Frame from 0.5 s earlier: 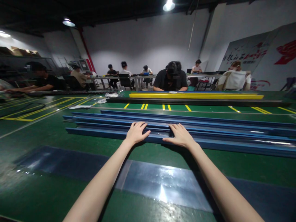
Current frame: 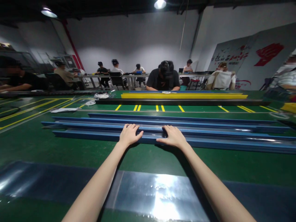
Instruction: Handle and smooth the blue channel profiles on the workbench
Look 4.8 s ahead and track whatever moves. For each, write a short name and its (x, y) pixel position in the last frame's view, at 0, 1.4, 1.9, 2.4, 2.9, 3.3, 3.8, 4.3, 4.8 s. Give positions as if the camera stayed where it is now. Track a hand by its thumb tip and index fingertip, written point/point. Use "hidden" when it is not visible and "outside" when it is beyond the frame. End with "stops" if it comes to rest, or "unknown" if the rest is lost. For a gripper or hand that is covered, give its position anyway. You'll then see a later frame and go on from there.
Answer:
long blue channel profile: (178, 120) (178, 120) (178, 120) (178, 120) (169, 110) (164, 111) (161, 110) (158, 105) (156, 134)
long blue channel profile: (157, 138) (157, 130) stops
left hand: (142, 131)/(140, 127) (139, 124)/(139, 123) (139, 125)/(139, 124) (148, 117)/(148, 115) (158, 116)/(156, 112) (160, 110)/(154, 113) (157, 108)/(152, 112) (155, 100)/(150, 104) (149, 125)/(145, 130)
right hand: (157, 139)/(162, 129) (155, 132)/(160, 122) (155, 132)/(160, 123) (165, 117)/(165, 116) (164, 117)/(166, 112) (162, 114)/(167, 114) (163, 113)/(170, 114) (164, 108)/(174, 108) (162, 133)/(176, 130)

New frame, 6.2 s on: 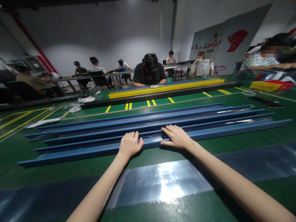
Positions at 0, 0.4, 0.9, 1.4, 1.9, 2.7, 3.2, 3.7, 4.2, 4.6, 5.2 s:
long blue channel profile: (155, 140) (158, 138) (157, 141) (153, 139) (146, 141) (141, 144) (132, 144) (125, 145) stops
left hand: (140, 138)/(137, 136) (160, 133)/(159, 133) (168, 131)/(164, 131) (167, 129)/(164, 132) (145, 132)/(144, 135) (170, 132)/(167, 131) (155, 132)/(154, 130) (140, 134)/(139, 132) (169, 132)/(164, 132) stops
right hand: (160, 144)/(161, 130) (161, 142)/(161, 130) (183, 131)/(181, 126) (184, 132)/(181, 126) (190, 137)/(189, 125) (177, 141)/(177, 127) (189, 136)/(188, 125) (188, 136)/(189, 124) (178, 139)/(181, 127) stops

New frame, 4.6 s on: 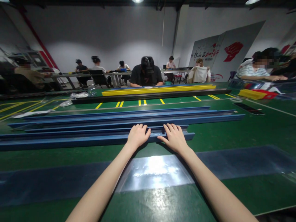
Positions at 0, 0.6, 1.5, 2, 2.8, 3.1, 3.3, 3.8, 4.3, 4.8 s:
long blue channel profile: (102, 138) (102, 137) (96, 143) (87, 149) (88, 149) (86, 149) (85, 148) (88, 151) (85, 155) (90, 155)
left hand: (150, 130)/(146, 129) (149, 130)/(146, 129) (149, 132)/(146, 132) (148, 137)/(146, 136) (149, 137)/(147, 135) (146, 137)/(144, 135) (137, 136)/(134, 136) (141, 135)/(137, 136) (135, 134)/(133, 139) (133, 136)/(132, 139)
right hand: (158, 137)/(163, 126) (158, 137)/(163, 126) (159, 140)/(164, 128) (160, 146)/(165, 133) (160, 146)/(166, 133) (160, 146)/(166, 133) (161, 145)/(165, 133) (168, 144)/(169, 134) (164, 147)/(167, 136) (162, 149)/(166, 137)

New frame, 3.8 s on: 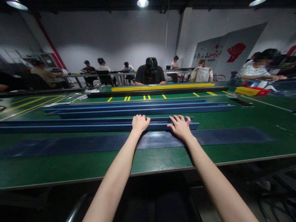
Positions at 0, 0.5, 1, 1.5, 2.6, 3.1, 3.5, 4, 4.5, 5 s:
left hand: (147, 118)/(144, 120) (143, 116)/(141, 122) (141, 117)/(140, 121) (141, 118)/(140, 121) (165, 131)/(163, 133) (165, 133)/(162, 134) (165, 132)/(161, 133) (162, 145)/(161, 134) (163, 144)/(162, 131) (160, 136)/(162, 132)

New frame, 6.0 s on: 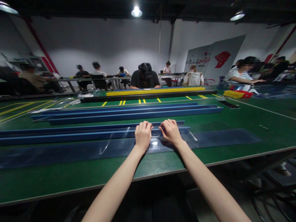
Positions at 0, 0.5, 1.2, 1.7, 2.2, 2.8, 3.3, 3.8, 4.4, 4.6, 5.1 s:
clear plastic film strip: (150, 138) (149, 133) (149, 131) (150, 129) stops
left hand: (152, 127)/(152, 127) (155, 132)/(160, 125) (157, 133)/(158, 126) (148, 128)/(150, 125) (153, 129)/(152, 125) (150, 127)/(151, 125) (149, 127)/(147, 124) (151, 127)/(150, 124) (152, 128)/(151, 125) (154, 129)/(154, 125) (154, 128)/(153, 128)
right hand: (160, 127)/(161, 128) (174, 119)/(172, 119) (161, 127)/(158, 123) (168, 123)/(167, 121) (159, 127)/(158, 125) (165, 125)/(161, 123) (171, 125)/(167, 121) (165, 122)/(165, 125) (167, 123)/(168, 126) (161, 126)/(161, 124) (169, 121)/(169, 125)

